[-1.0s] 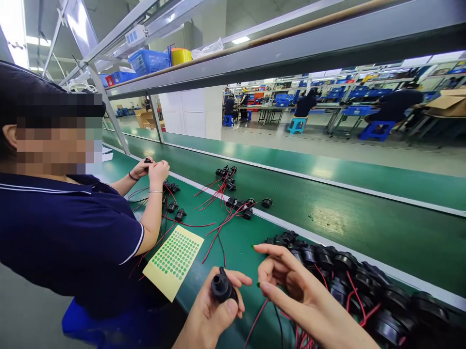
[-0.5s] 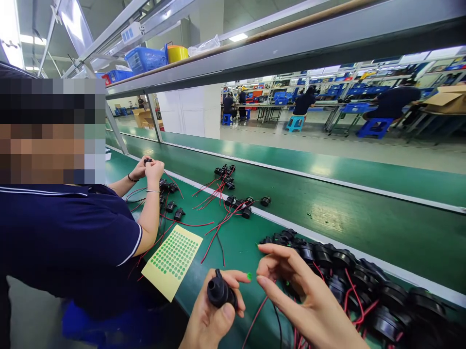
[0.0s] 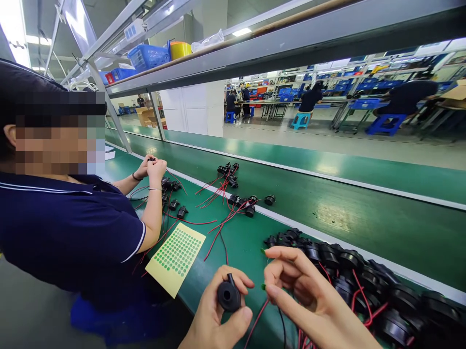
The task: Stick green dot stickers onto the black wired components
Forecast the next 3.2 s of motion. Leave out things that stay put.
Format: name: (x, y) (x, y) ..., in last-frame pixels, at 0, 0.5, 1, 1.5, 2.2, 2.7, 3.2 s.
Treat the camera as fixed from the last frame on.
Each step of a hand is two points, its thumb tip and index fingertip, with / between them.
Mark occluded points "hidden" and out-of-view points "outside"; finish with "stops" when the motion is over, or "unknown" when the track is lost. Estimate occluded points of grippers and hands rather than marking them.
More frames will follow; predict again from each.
black component with wires: (229, 295) (245, 311) (245, 315) (245, 318) (243, 313) (239, 311) (234, 301)
green dot sticker: (264, 287) (258, 320) hidden hidden hidden hidden (241, 305)
green dot sticker: (263, 251) (248, 268) (247, 270) (248, 274) (242, 272) (238, 265) (240, 263)
left hand: (249, 311)/(245, 297) (257, 336)/(251, 322) (254, 338)/(252, 323) (260, 334)/(252, 323) (257, 317)/(254, 316) (253, 326)/(248, 319) (253, 333)/(246, 312)
right hand: (264, 279)/(261, 262) (265, 318)/(249, 279) (265, 318)/(248, 279) (267, 320)/(250, 283) (256, 317)/(244, 283) (253, 321)/(243, 276) (248, 287)/(239, 274)

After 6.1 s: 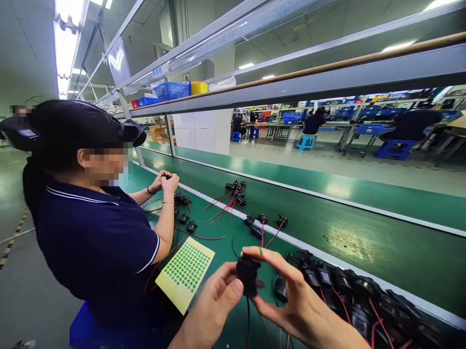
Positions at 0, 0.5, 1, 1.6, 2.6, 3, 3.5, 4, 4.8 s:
black component with wires: (248, 275) (245, 294) (239, 291) (255, 306) (259, 310) (259, 312) (251, 304) (257, 311) (252, 309)
green dot sticker: (261, 251) (261, 286) (258, 280) hidden hidden hidden (263, 306) (262, 311) (260, 317)
left hand: (240, 277)/(250, 269) (249, 312)/(251, 284) (242, 306)/(245, 280) (260, 318)/(259, 292) (262, 320)/(261, 295) (259, 322)/(260, 293) (255, 312)/(254, 287) (260, 327)/(260, 292) (260, 324)/(258, 294)
right hand: (261, 287)/(262, 253) (262, 280)/(266, 296) (263, 280)/(258, 286) (271, 305)/(278, 320) (277, 312)/(278, 321) (276, 318)/(279, 320) (266, 313)/(270, 296) (266, 318)/(271, 301) (265, 291)/(267, 295)

